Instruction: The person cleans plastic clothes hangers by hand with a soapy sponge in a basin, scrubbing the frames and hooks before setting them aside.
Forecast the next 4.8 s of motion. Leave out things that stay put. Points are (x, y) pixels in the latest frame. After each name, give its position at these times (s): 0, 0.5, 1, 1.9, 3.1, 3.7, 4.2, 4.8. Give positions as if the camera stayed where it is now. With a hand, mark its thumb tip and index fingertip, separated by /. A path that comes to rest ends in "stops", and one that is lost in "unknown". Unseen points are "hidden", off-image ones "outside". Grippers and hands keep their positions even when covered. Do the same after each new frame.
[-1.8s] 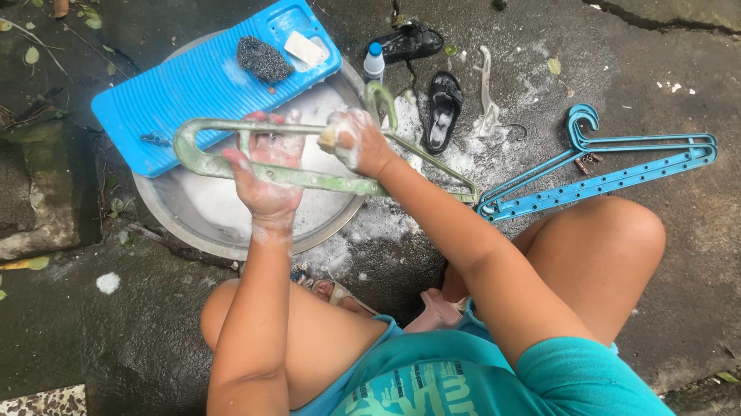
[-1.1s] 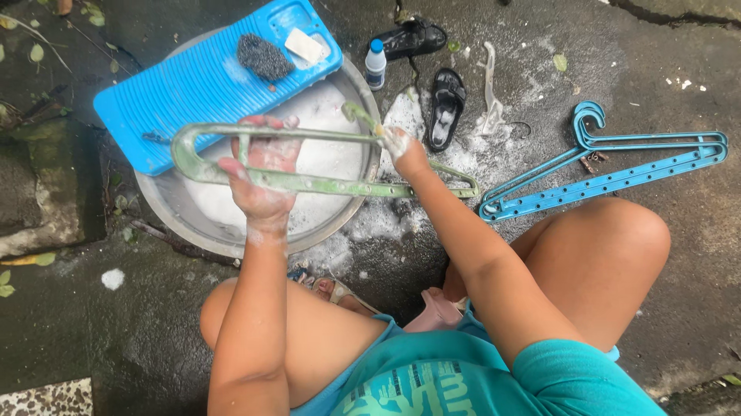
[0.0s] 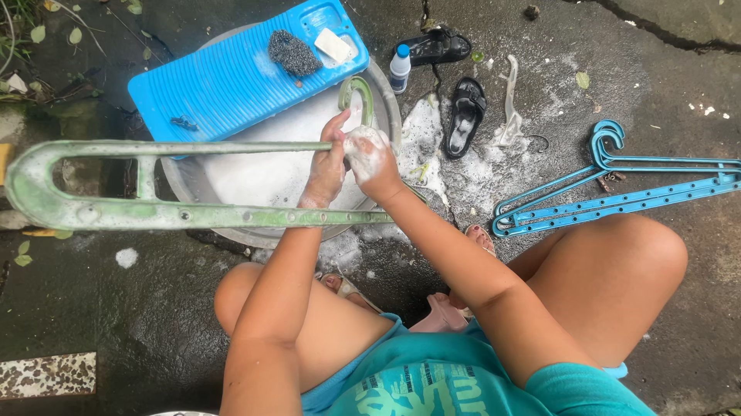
green plastic hanger: (324, 181) (324, 192) (330, 199) (346, 181) (398, 136) (401, 170) (403, 178) (407, 180)
soapy yellow sponge: (358, 147) (395, 117) (403, 98) (398, 140) (415, 102) (434, 94) (409, 117) (432, 113)
left hand: (338, 130)/(348, 110) (349, 141)/(355, 153) (363, 151)/(375, 148) (362, 137)/(368, 139) (375, 140)/(364, 111) (363, 163)/(363, 159) (376, 165)/(380, 159) (383, 168)/(385, 163)
right hand: (349, 157)/(346, 151) (389, 137)/(383, 128) (388, 98)/(387, 102) (386, 151)/(394, 131) (411, 109)/(422, 83) (434, 97)/(444, 99) (415, 131)/(403, 120) (432, 123)/(412, 116)

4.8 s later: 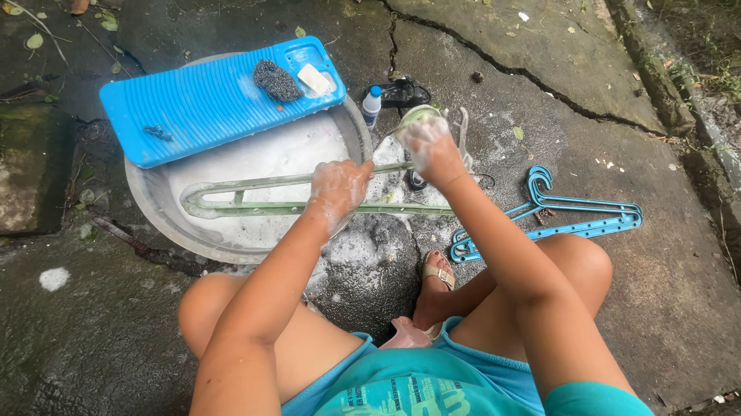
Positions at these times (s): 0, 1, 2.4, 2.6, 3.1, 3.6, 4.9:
green plastic hanger: (388, 187) (387, 170) (401, 169) (400, 173) (412, 167) (440, 189) (420, 153)
soapy yellow sponge: (412, 131) (419, 145) (427, 151) (435, 151) (480, 107) (466, 132) (437, 130)
left hand: (367, 174)/(368, 171) (356, 176)/(349, 174) (359, 167)/(351, 173) (359, 169)/(350, 177) (361, 169)/(358, 176) (321, 163)/(325, 167) (413, 137)/(416, 141)
right hand: (412, 139)/(395, 132) (407, 157)/(393, 140) (416, 155)/(414, 154) (420, 149)/(417, 149) (473, 115)/(469, 98) (456, 154)/(458, 147) (434, 133)/(441, 121)

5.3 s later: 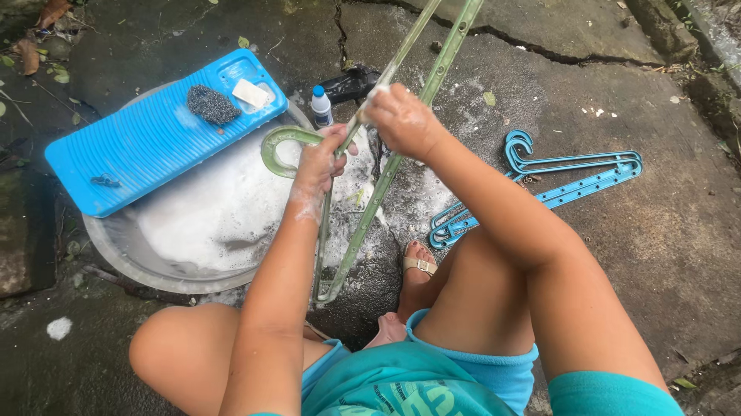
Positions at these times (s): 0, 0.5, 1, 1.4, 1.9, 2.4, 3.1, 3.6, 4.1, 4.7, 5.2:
green plastic hanger: (365, 165) (361, 177) (364, 182) (360, 198) (365, 184) (359, 192) (364, 193) (363, 150) (358, 176) (366, 144) (370, 164)
soapy yellow sponge: (369, 109) (402, 69) (399, 61) (522, 18) (415, 93) (416, 87) (537, 10) (418, 62) (432, 52) (446, 41) (484, 3)
left hand: (342, 131)/(350, 127) (339, 147)/(344, 144) (336, 154)/(344, 148) (346, 174)/(352, 169) (356, 172)/(358, 160) (343, 182)/(347, 171) (343, 185)/(347, 176) (327, 135)/(336, 122) (336, 169)/(342, 160) (339, 127)/(345, 115) (342, 158)/(351, 146)
right hand: (381, 119)/(364, 117) (404, 83)/(394, 83) (390, 77)/(389, 80) outside/(516, 2) (407, 84)/(420, 91) (404, 98)/(418, 82) outside (392, 65)/(412, 51) unknown

